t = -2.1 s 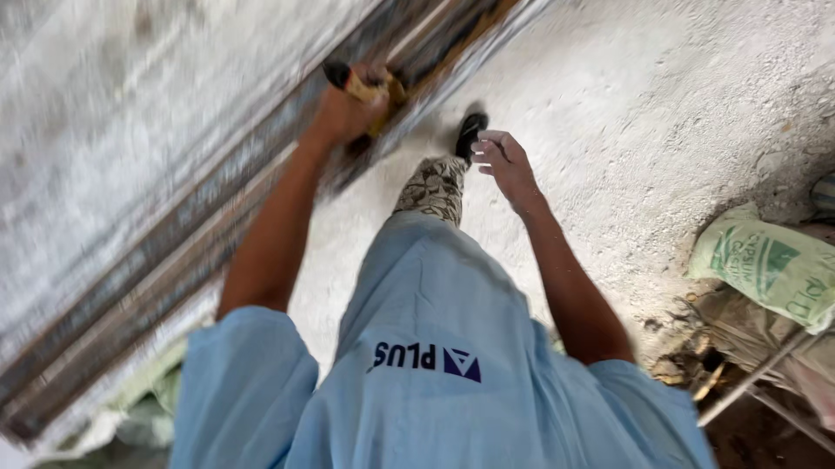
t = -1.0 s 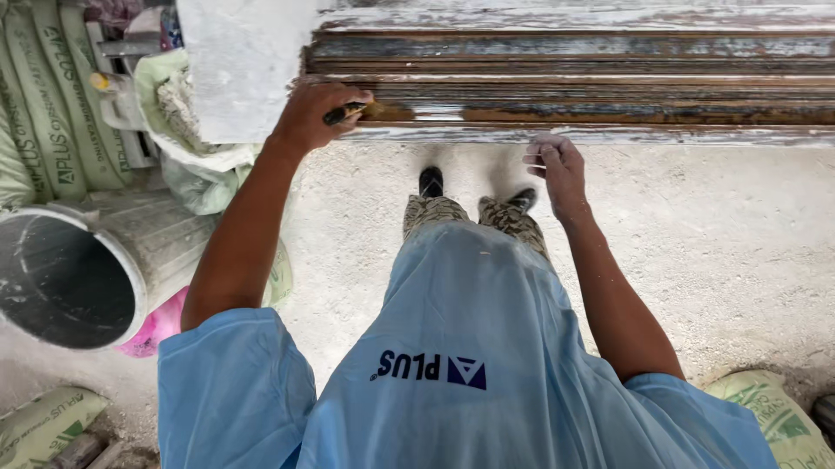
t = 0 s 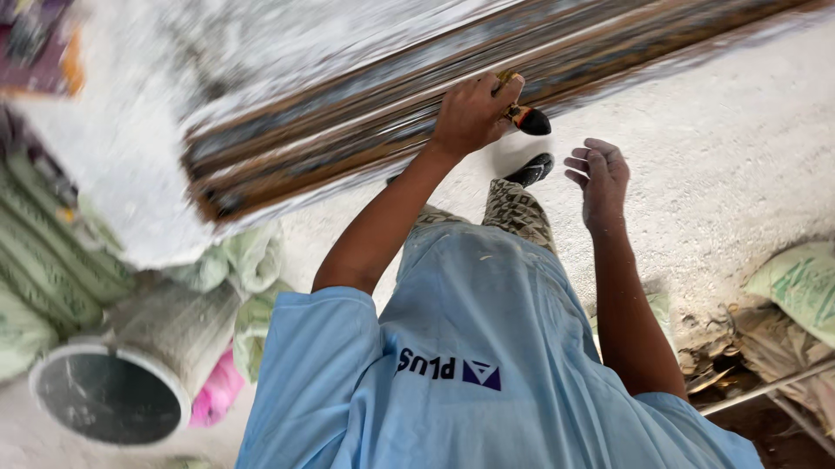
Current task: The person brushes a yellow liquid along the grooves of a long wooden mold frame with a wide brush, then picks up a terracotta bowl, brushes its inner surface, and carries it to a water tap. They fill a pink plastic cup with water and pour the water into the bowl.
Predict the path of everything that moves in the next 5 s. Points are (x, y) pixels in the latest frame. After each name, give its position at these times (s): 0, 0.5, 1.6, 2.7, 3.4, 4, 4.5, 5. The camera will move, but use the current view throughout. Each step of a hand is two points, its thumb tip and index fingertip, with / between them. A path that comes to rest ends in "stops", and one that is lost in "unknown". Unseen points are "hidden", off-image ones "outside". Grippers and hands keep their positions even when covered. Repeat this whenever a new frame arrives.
wide paintbrush with black-tipped handle: (514, 109) outside outside outside outside (504, 85) (256, 176) (233, 166)
left hand: (512, 117)/(524, 74) outside outside outside outside (496, 68)/(533, 36) (254, 162)/(265, 149) (244, 179)/(233, 153)
right hand: (592, 150)/(585, 140) outside/(832, 91) outside outside outside (602, 21)/(585, 26) (472, 99)/(458, 95) (457, 135)/(444, 126)

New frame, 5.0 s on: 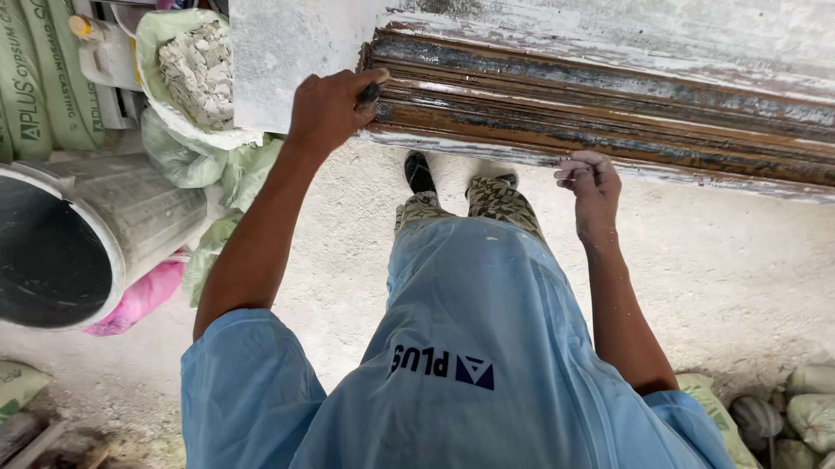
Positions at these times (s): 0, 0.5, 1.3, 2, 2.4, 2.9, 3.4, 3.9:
wide paintbrush with black-tipped handle: (368, 94) (363, 65) (753, 103) outside outside outside outside outside
left hand: (369, 111)/(377, 82) (368, 86)/(361, 76) (763, 121)/(769, 101) outside outside outside outside outside
right hand: (581, 170)/(575, 158) (592, 186)/(587, 177) (746, 266)/(750, 254) outside outside outside outside outside

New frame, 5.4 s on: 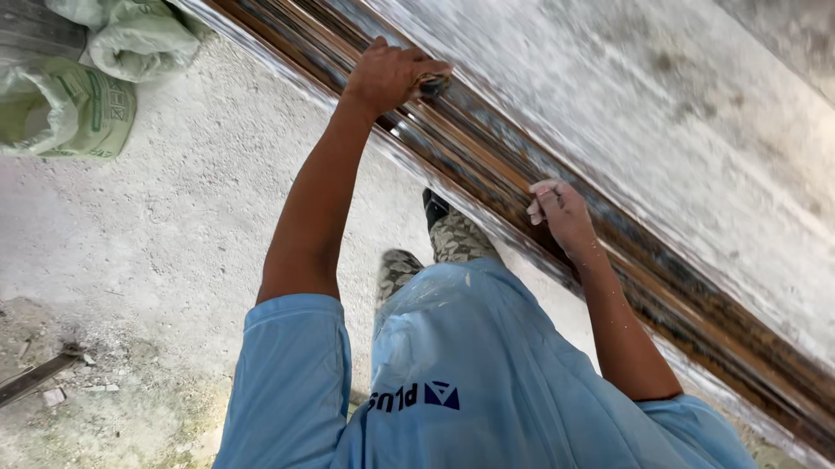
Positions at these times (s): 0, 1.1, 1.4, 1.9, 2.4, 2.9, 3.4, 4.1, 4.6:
wide paintbrush with black-tipped handle: (431, 86) outside (342, 55) (501, 166) (653, 271) (795, 386) outside outside outside
left hand: (428, 83)/(462, 55) outside (357, 47)/(368, 38) (495, 165)/(530, 157) (640, 266)/(684, 271) (782, 380)/outside outside outside outside
right hand: (543, 186)/(533, 190) (417, 149)/(416, 151) (420, 188)/(417, 194) (476, 298)/(473, 289) (570, 414)/(571, 403) outside/(695, 458) outside outside outside

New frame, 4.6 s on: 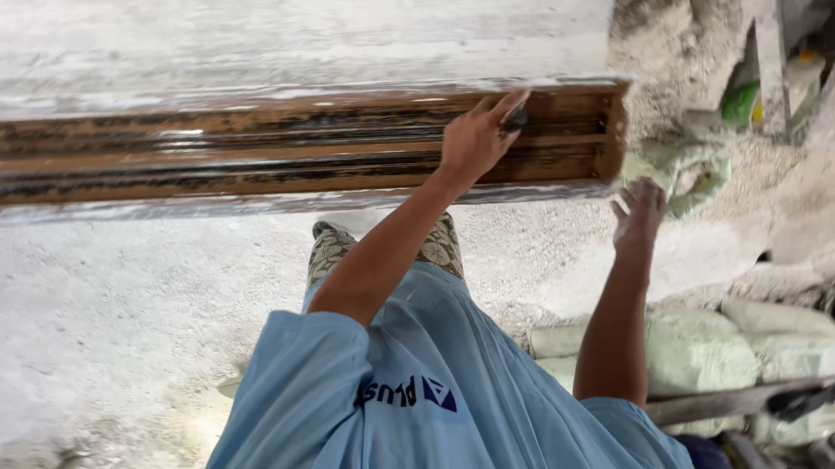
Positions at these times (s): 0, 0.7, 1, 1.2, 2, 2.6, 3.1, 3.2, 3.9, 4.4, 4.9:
wide paintbrush with black-tipped handle: (511, 117) (69, 101) outside outside outside outside outside outside outside outside outside
left hand: (523, 129)/(528, 83) (91, 102)/(51, 59) outside outside outside outside outside outside outside outside outside
right hand: (649, 171)/(643, 169) (263, 103)/(266, 102) (71, 97)/(79, 93) outside outside outside outside outside outside outside outside

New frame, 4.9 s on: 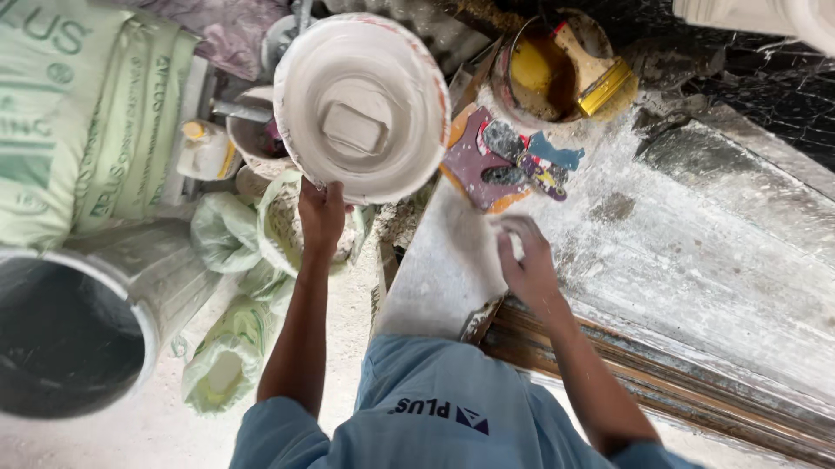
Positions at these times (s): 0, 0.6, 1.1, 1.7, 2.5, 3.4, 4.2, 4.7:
plaster-coated terracotta bowl: (361, 108) (438, 257) (441, 291) (441, 291) (441, 291) (441, 291) (440, 284) (439, 283)
small black rectangular plastic container: (352, 128) (422, 254) (444, 267) (440, 241) (436, 229) (431, 260) (469, 263) (538, 237)
left hand: (337, 179)/(323, 163) (408, 325)/(391, 299) (445, 268)/(418, 228) (428, 233)/(418, 203) (462, 256)/(413, 217) (417, 240)/(423, 224) (398, 229)/(388, 241) (381, 223)/(374, 208)
right hand: (502, 235)/(497, 225) (433, 287)/(445, 237) (462, 273)/(460, 221) (467, 221)/(437, 218) (474, 225)/(444, 223) (462, 252)/(444, 239) (495, 266)/(491, 232) (569, 225)/(547, 231)

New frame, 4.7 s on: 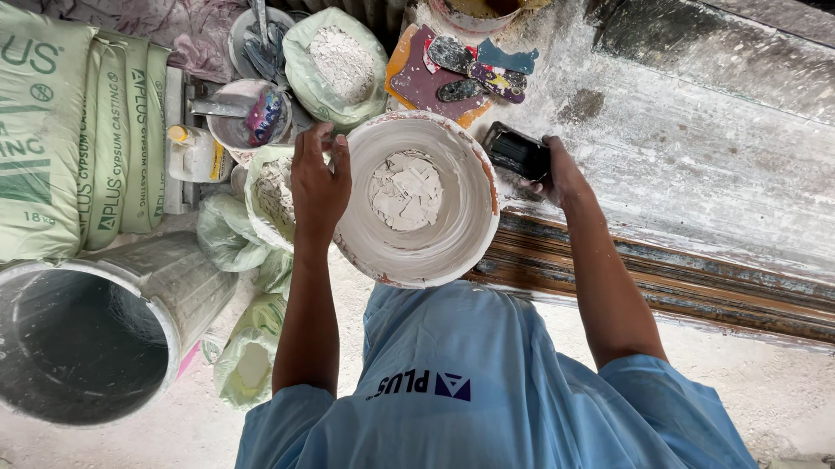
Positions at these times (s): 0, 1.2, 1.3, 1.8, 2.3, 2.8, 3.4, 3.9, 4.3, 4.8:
plaster-coated terracotta bowl: (414, 198) (412, 194) (413, 193) (374, 186) (394, 171) (390, 206) (401, 233) (391, 220) (403, 230) (419, 238)
small black rectangular plastic container: (517, 152) (524, 120) stops
left hand: (339, 138)/(330, 126) (365, 165)/(347, 137) (371, 174)/(349, 141) (314, 192)/(292, 159) (330, 149)/(318, 110) (335, 183)/(320, 151) (396, 209)/(402, 167) (351, 184)/(358, 154) (354, 189)/(359, 155) (419, 203)/(425, 161)
right hand: (545, 133)/(526, 148) (470, 182)/(478, 150) (466, 177)/(478, 143) (433, 149)/(429, 111) (451, 163)/(459, 128) (433, 260)/(462, 234) (452, 246)/(484, 230) (459, 236)/(485, 216) (451, 262)/(493, 239) (457, 256)/(490, 236)

